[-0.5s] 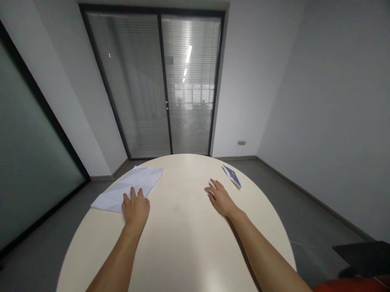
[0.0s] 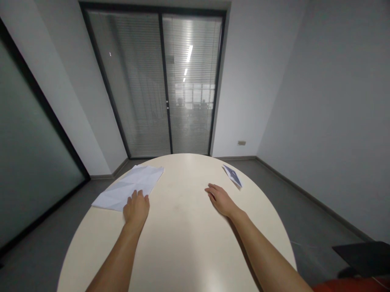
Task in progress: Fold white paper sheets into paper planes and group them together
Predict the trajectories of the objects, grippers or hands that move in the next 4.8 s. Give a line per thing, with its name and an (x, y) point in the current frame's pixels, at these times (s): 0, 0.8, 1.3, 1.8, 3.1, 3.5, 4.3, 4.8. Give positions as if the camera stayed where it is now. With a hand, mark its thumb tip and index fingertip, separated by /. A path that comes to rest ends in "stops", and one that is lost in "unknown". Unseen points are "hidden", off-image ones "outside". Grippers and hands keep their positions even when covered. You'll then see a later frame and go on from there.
white paper sheet: (129, 188) (130, 187) (152, 181) (198, 210) (202, 220) (194, 207) stops
left hand: (145, 195)/(141, 193) (140, 194)/(140, 194) (163, 192)/(166, 188) (202, 224)/(208, 223) (198, 231)/(199, 208) (193, 211)/(190, 198) (185, 209)/(189, 198) (187, 214)/(186, 200)
right hand: (210, 194)/(205, 190) (208, 196)/(205, 190) (208, 194)/(206, 188) (205, 193)/(206, 184) (204, 193)/(206, 185) (195, 203)/(195, 191) (194, 206)/(194, 189) (207, 194)/(212, 185)

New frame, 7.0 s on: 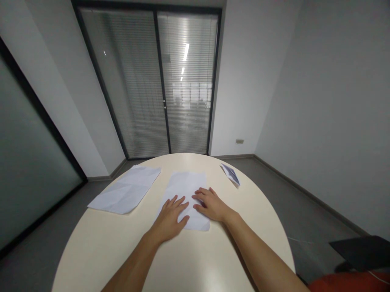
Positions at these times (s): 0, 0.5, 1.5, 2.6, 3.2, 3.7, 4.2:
white paper sheet: (186, 197) (193, 203) (193, 203) (195, 209) (198, 210) (195, 209) (188, 201)
left hand: (186, 217)/(189, 204) (189, 223)/(195, 218) (194, 233)/(200, 214) (193, 233)/(201, 217) (197, 238)/(207, 228) (197, 238)/(203, 217) (195, 237)/(199, 212)
right hand: (195, 207)/(191, 198) (196, 204)/(189, 197) (198, 199)/(194, 193) (199, 194)/(198, 189) (196, 195)/(194, 190) (202, 191)/(202, 184) (198, 198)/(196, 190)

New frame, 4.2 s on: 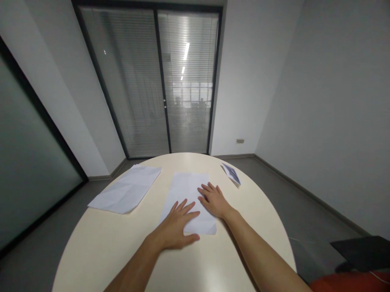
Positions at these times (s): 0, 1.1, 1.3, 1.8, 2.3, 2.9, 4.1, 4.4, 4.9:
white paper sheet: (189, 200) (182, 194) (181, 192) (181, 192) (182, 190) (185, 189) (189, 192) (191, 191) (189, 189)
left hand: (196, 237)/(200, 212) (191, 220)/(191, 207) (190, 216)/(190, 207) (189, 216)/(189, 208) (183, 207)/(185, 206) (178, 203)/(178, 202) (175, 197)/(168, 184) (175, 197)/(166, 183) (172, 195)/(163, 183)
right hand: (199, 198)/(197, 189) (196, 203)/(192, 202) (195, 208)/(194, 210) (198, 212)/(194, 208) (199, 199)/(202, 202) (205, 190)/(207, 195) (208, 185)/(208, 189) (210, 184)/(209, 187) (210, 183)/(210, 178)

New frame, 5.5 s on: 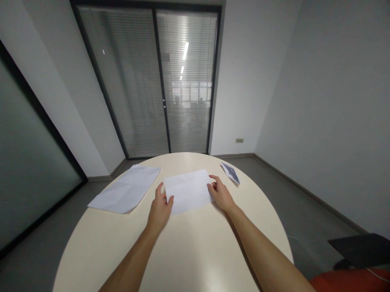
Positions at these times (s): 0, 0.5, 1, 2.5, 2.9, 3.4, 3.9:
white paper sheet: (188, 191) (189, 195) (190, 196) (189, 213) (189, 212) (188, 211) (191, 209)
left hand: (172, 195)/(162, 183) (172, 198)/(166, 185) (171, 199)/(167, 185) (181, 206)/(182, 192) (185, 209)/(186, 198) (181, 206)/(183, 196) (188, 212)/(191, 200)
right hand: (208, 184)/(208, 177) (208, 187)/(208, 181) (207, 189)/(207, 184) (193, 208)/(188, 206) (191, 210)/(187, 196) (192, 205)/(188, 193) (196, 201)/(194, 190)

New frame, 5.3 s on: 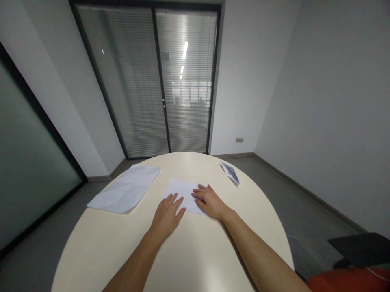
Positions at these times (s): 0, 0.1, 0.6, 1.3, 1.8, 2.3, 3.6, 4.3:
white paper sheet: (186, 196) (187, 196) (193, 200) (185, 190) (184, 190) (184, 190) (185, 192) (187, 192)
left hand: (184, 208)/(184, 198) (184, 210)/(186, 200) (190, 218)/(194, 204) (182, 213)/(187, 199) (182, 211)/(186, 199) (173, 206)/(174, 196) (173, 206)/(175, 199) (177, 205)/(178, 200)
right hand: (196, 200)/(190, 196) (194, 202)/(188, 198) (195, 203)/(189, 195) (194, 203)/(186, 203) (201, 203)/(191, 204) (207, 202)/(200, 203) (200, 204)/(196, 195) (198, 201)/(196, 204)

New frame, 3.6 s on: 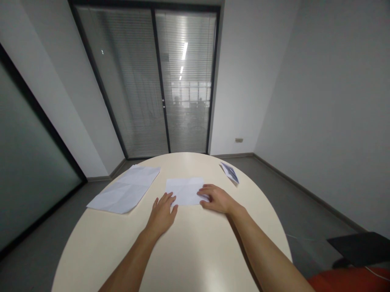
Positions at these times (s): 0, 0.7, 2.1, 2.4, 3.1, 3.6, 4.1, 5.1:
white paper sheet: (186, 191) (188, 192) (202, 217) (202, 217) (201, 212) (193, 203) (189, 200) (186, 198)
left hand: (175, 205)/(176, 198) (178, 205)/(179, 200) (191, 224)/(195, 209) (193, 227)/(197, 211) (192, 220)/(194, 205) (187, 211)/(184, 198) (182, 206)/(176, 195) (188, 213)/(187, 200)
right hand: (201, 204)/(197, 195) (199, 201)/(197, 203) (192, 202)/(187, 195) (194, 200)/(188, 194) (196, 197)/(193, 189) (196, 199)/(193, 192) (195, 202)/(193, 192) (194, 210)/(189, 197)

